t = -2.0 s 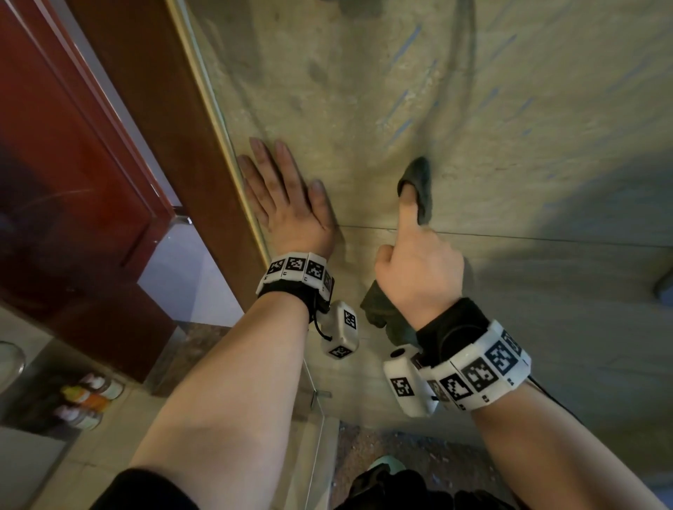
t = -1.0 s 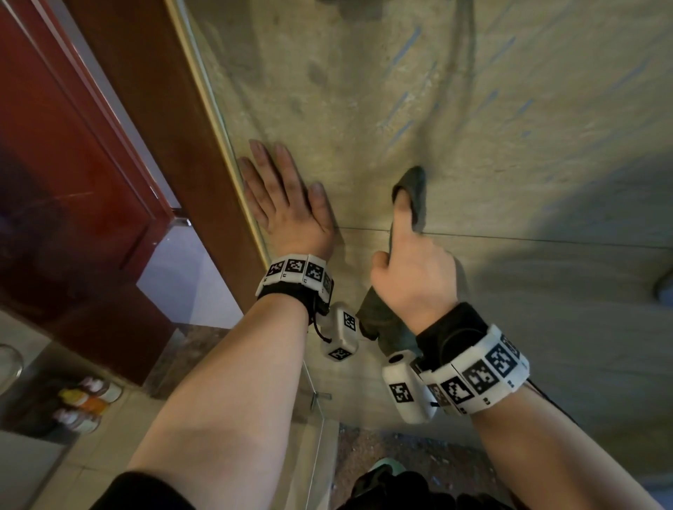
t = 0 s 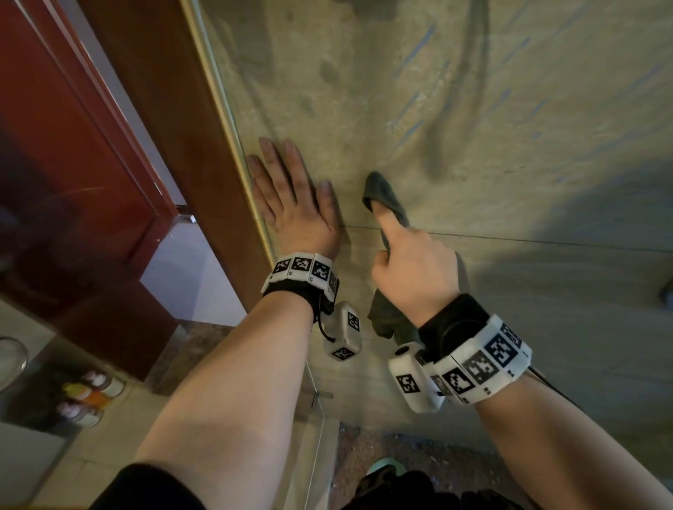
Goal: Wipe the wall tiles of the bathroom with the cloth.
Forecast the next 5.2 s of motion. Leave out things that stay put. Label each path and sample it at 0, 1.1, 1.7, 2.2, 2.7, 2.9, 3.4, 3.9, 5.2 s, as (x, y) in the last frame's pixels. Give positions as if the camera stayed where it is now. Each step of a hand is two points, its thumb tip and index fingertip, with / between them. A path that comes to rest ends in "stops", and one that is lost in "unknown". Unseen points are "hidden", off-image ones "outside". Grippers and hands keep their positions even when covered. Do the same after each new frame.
dark green cloth: (395, 206) (428, 154) (399, 172) (438, 167) (455, 128) (461, 160) (441, 160) (425, 204) (476, 167)
left hand: (323, 176)/(286, 145) (322, 177)/(286, 146) (322, 177)/(284, 146) (320, 177)/(283, 147) (322, 176)/(284, 144) (322, 177)/(284, 145) (322, 178)/(286, 145) (323, 177)/(284, 146) (325, 97)/(288, 49)
right hand: (382, 250)/(370, 192) (407, 206)/(398, 132) (381, 221)/(368, 149) (404, 218)/(410, 141) (421, 188)/(427, 106) (418, 213)/(438, 132) (414, 209)/(412, 142) (412, 246)/(400, 190) (434, 216)/(453, 140)

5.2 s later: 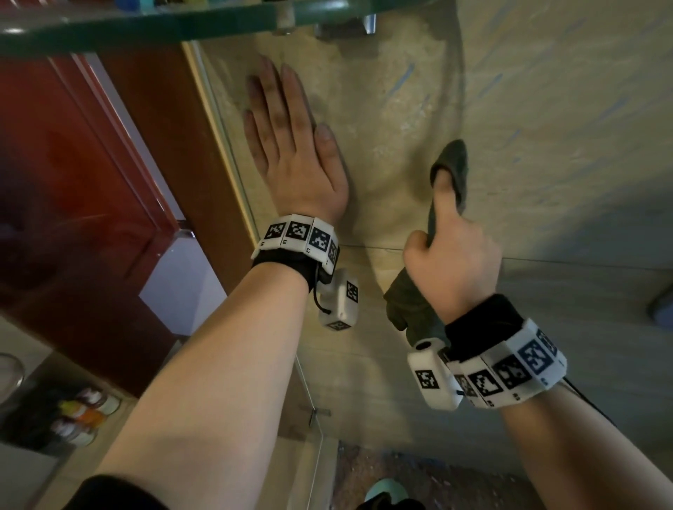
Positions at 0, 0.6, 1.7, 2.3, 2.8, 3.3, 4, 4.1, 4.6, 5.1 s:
dark green cloth: (461, 189) (475, 199) (487, 198) (428, 200) (397, 157) (428, 137) (442, 122) (425, 145) (438, 127) (401, 173)
left hand: (315, 125)/(281, 81) (318, 125)/(281, 79) (323, 145)/(285, 106) stops
right hand: (421, 235)/(438, 164) (420, 238)/(472, 173) (433, 232)/(490, 169) (393, 244)/(413, 175) (391, 209)/(367, 142) (397, 197)/(398, 112) (403, 189)/(413, 100) (396, 207)/(397, 127) (411, 190)/(408, 107) (393, 226)/(374, 162)

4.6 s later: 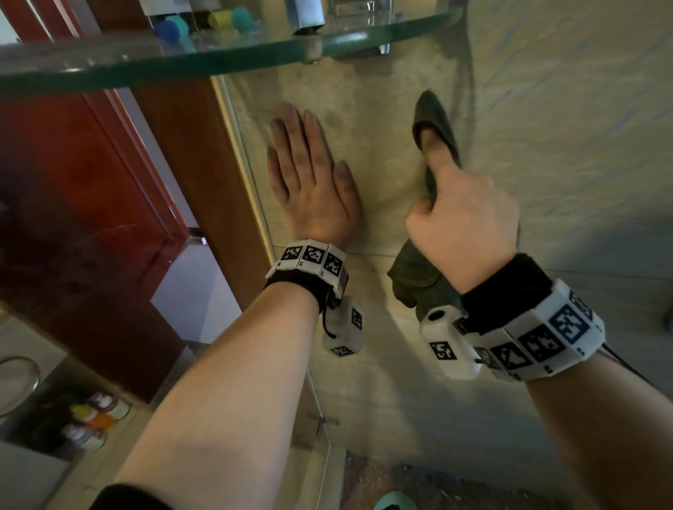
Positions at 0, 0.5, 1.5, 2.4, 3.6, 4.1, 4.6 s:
dark green cloth: (449, 140) (412, 184) (502, 122) (546, 105) (511, 120) (590, 100) (473, 138)
left hand: (338, 158)/(303, 119) (337, 158)/(302, 120) (368, 105)/(315, 71) stops
right hand: (423, 201)/(420, 121) (404, 235)/(386, 173) (467, 189)/(469, 100) (491, 176)/(524, 76) (455, 180)/(506, 73) (506, 161)/(602, 49) (445, 195)/(446, 101)

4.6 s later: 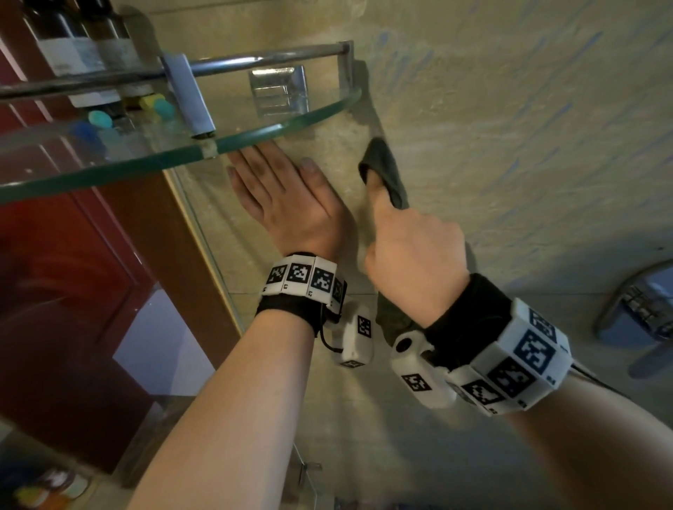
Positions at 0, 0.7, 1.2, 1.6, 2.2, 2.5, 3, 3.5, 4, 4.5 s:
dark green cloth: (395, 187) (423, 135) (397, 115) (399, 64) (397, 119) (440, 84) (444, 63) (452, 99) (459, 121) (436, 252)
left hand: (302, 158)/(251, 133) (302, 161)/(258, 141) (305, 159)/(259, 141) (306, 159)/(261, 141) (305, 157)/(261, 141) (305, 159)/(257, 138) (306, 158)/(261, 141) (303, 161)/(253, 142) (302, 158)/(258, 143) (311, 169)/(264, 141)
right hand: (379, 238)/(369, 157) (405, 198)/(392, 107) (392, 176)/(367, 92) (394, 138)/(365, 41) (376, 180)/(381, 86) (403, 157)/(428, 48) (415, 140)/(421, 27) (424, 170)/(439, 64) (429, 191)/(442, 91) (422, 262)/(429, 193)

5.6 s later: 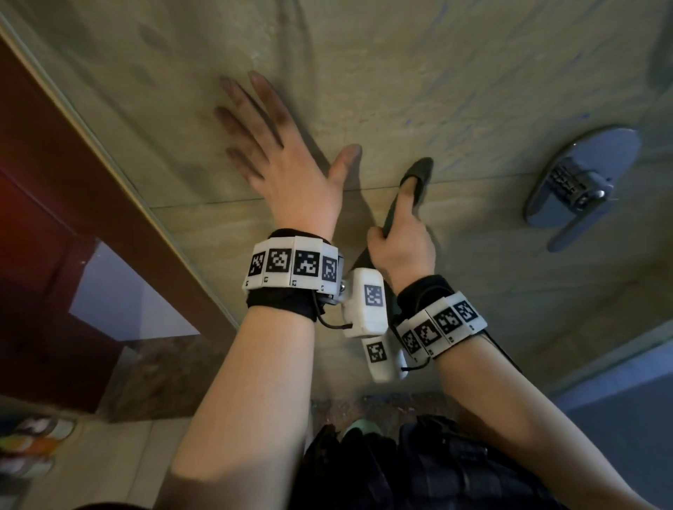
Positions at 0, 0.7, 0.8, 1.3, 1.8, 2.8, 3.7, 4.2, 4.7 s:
dark green cloth: (417, 191) (425, 195) (417, 192) (438, 195) (454, 196) (393, 173) (426, 157) (411, 181) (440, 132)
left hand: (366, 139)/(253, 95) (366, 144)/(258, 98) (366, 144)/(258, 98) (366, 144)/(258, 101) (368, 144)/(260, 100) (351, 143)/(248, 82) stops
right hand: (377, 227)/(412, 173) (379, 227)/(423, 175) (375, 227)/(411, 172) (385, 215)/(443, 170) (404, 216)/(464, 173) (376, 209)/(373, 152) (397, 199)/(414, 133) (384, 220)/(397, 158) (408, 180)/(434, 105)

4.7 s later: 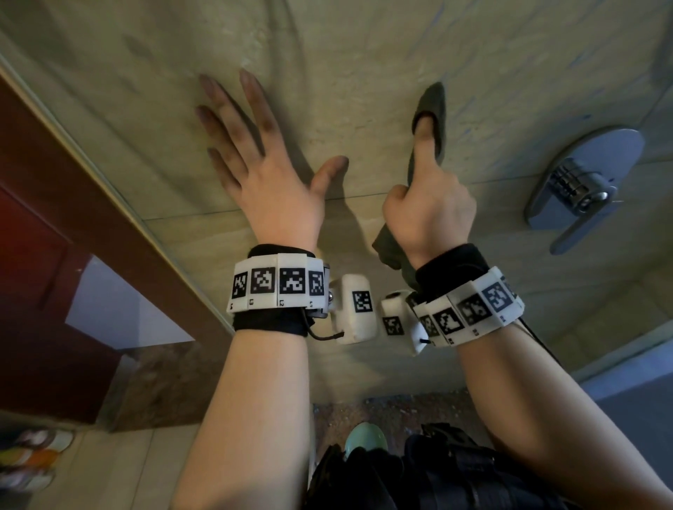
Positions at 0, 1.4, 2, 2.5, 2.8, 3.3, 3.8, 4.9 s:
dark green cloth: (439, 137) (415, 179) (434, 179) (399, 265) (415, 250) (430, 263) (394, 248) (446, 222)
left hand: (350, 151)/(239, 92) (351, 150)/(241, 90) (350, 152)/(242, 92) (355, 164)/(324, 128) (365, 164)/(389, 173) (400, 175)/(402, 198) (364, 168)/(366, 192) (425, 197)/(424, 204)
right hand: (406, 186)/(431, 109) (371, 216)/(414, 153) (388, 215)/(438, 155) (405, 212)/(406, 178) (417, 183)/(395, 182) (426, 178)/(400, 223) (424, 201)/(423, 222) (471, 186)/(462, 114)

